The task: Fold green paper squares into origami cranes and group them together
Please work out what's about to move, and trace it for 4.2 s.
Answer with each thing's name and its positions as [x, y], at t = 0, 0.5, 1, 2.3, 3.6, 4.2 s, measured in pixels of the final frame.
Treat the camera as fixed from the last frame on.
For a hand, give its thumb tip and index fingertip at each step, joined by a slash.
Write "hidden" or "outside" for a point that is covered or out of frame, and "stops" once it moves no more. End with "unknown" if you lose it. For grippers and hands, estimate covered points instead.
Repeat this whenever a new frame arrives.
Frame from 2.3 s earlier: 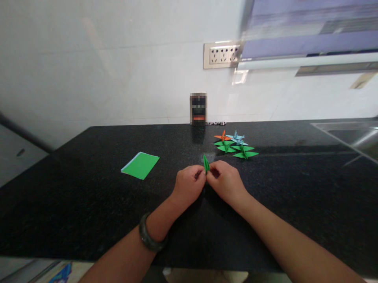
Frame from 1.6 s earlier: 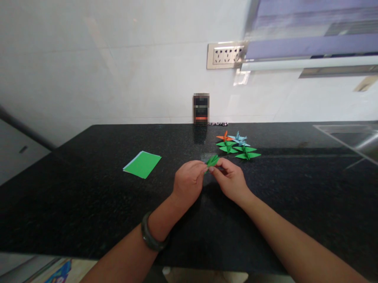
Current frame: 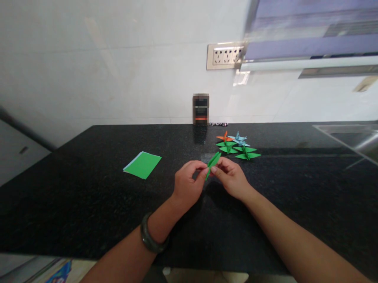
partly folded green origami crane: [212, 164] [209, 164] [206, 167] [201, 166] [200, 164] [196, 163]
right hand: [210, 168]/[210, 170] [210, 169]/[211, 170] [208, 170]/[207, 170] [208, 169]/[208, 177] [206, 176]/[208, 181] [207, 170]/[207, 178]

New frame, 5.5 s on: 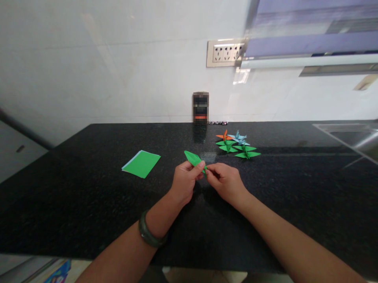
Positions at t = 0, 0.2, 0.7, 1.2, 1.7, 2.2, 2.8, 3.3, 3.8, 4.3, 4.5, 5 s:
partly folded green origami crane: [196, 161] [197, 162] [194, 161] [194, 162] [194, 163] [192, 162] [197, 164] [197, 164] [194, 163] [207, 172] [211, 175] [212, 176]
left hand: [206, 163]/[204, 166] [209, 166]/[205, 168] [205, 163]/[202, 169] [206, 163]/[202, 168] [201, 159]/[200, 165] [201, 159]/[200, 164] [207, 163]/[205, 170] [207, 164]/[205, 170] [202, 161]/[196, 169] [212, 170]/[208, 180] [213, 176]/[209, 184] [215, 177]/[211, 182]
right hand: [207, 172]/[204, 174] [208, 172]/[205, 176] [209, 168]/[207, 180] [207, 169]/[208, 178] [207, 171]/[207, 169] [215, 167]/[210, 166] [204, 170]/[208, 177] [204, 173]/[210, 177] [206, 172]/[208, 178] [208, 168]/[208, 169] [204, 174]/[208, 173] [212, 163]/[210, 171]

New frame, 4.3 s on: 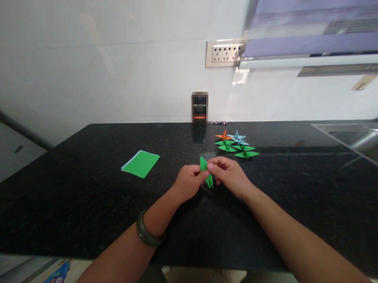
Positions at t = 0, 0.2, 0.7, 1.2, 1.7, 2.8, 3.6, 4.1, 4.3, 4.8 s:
partly folded green origami crane: [206, 171] [209, 174] [210, 175] [207, 165] [209, 165] [210, 165] [206, 165] [207, 166] [208, 165] [212, 164]
left hand: [210, 170]/[207, 179] [212, 175]/[208, 183] [214, 177]/[209, 181] [211, 170]/[211, 172] [212, 173]/[212, 176] [209, 170]/[212, 175] [207, 167]/[209, 173] [205, 164]/[208, 170] [209, 167]/[212, 167] [209, 170]/[211, 170]
right hand: [206, 167]/[207, 169] [203, 174]/[207, 173] [210, 163]/[208, 170] [212, 160]/[215, 162] [209, 166]/[213, 164] [210, 166]/[209, 166] [212, 169]/[203, 170] [213, 171]/[204, 170] [213, 167]/[208, 165] [211, 163]/[212, 167]

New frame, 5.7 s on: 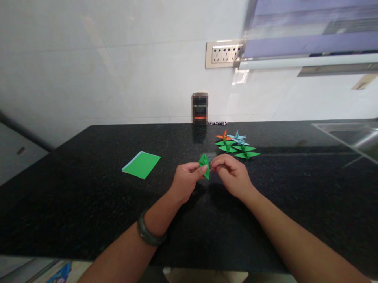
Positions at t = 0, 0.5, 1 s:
right hand: [216, 168]/[211, 170] [209, 166]/[211, 171] [209, 166]/[212, 169]

